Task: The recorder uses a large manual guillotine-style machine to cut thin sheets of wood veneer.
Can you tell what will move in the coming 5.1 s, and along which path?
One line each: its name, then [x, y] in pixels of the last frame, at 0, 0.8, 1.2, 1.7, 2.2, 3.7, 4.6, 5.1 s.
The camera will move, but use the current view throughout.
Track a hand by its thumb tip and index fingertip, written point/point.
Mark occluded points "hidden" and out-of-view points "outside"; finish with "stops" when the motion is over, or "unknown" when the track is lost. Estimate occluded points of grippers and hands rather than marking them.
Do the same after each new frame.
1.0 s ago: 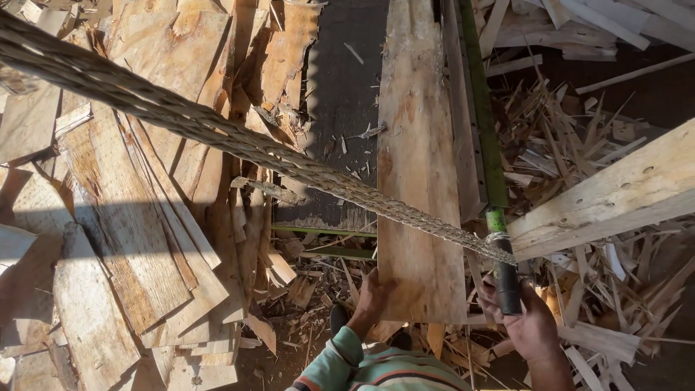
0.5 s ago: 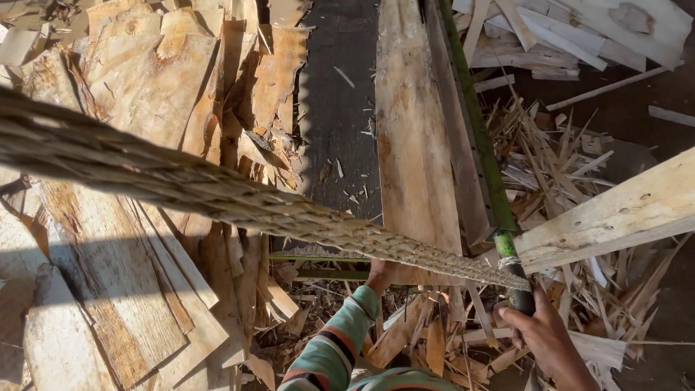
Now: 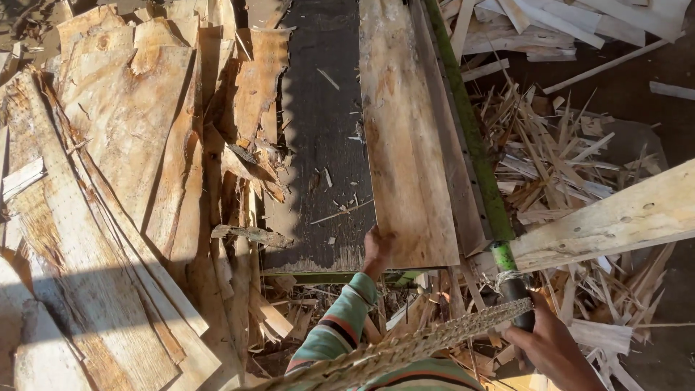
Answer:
long narrow wood veneer sheet: [405, 128] [389, 130] [366, 161] [361, 155] [323, 189] [381, 174] [394, 172] [399, 173]
green guillotine blade arm with black handle: [483, 174] [467, 186] [471, 187] [474, 186] [486, 186] [472, 188] [478, 185] [485, 178]
left hand: [394, 233]/[391, 227] [374, 236]/[371, 229] [338, 284]/[311, 267] [363, 280]/[361, 251] [288, 311]/[293, 283] [372, 296]/[367, 271] [386, 306]/[378, 269] [391, 302]/[384, 266]
right hand: [499, 325]/[517, 292] [478, 331]/[490, 309] [489, 336]/[504, 306] [500, 326]/[502, 306] [389, 252]/[402, 221] [493, 346]/[499, 339] [496, 331]/[498, 306] [511, 329]/[514, 305]

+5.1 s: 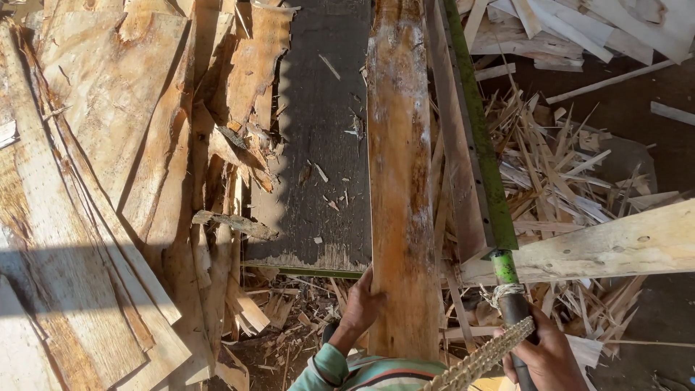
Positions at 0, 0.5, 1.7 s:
long narrow wood veneer sheet: [402, 168] [404, 158] [409, 148]
green guillotine blade arm with black handle: [489, 179] [465, 185] [453, 186]
left hand: [383, 296]/[379, 260] [390, 276]/[384, 244] [393, 231]/[386, 202]
right hand: [502, 330]/[505, 307] [465, 327]/[478, 306] [441, 317]/[452, 309]

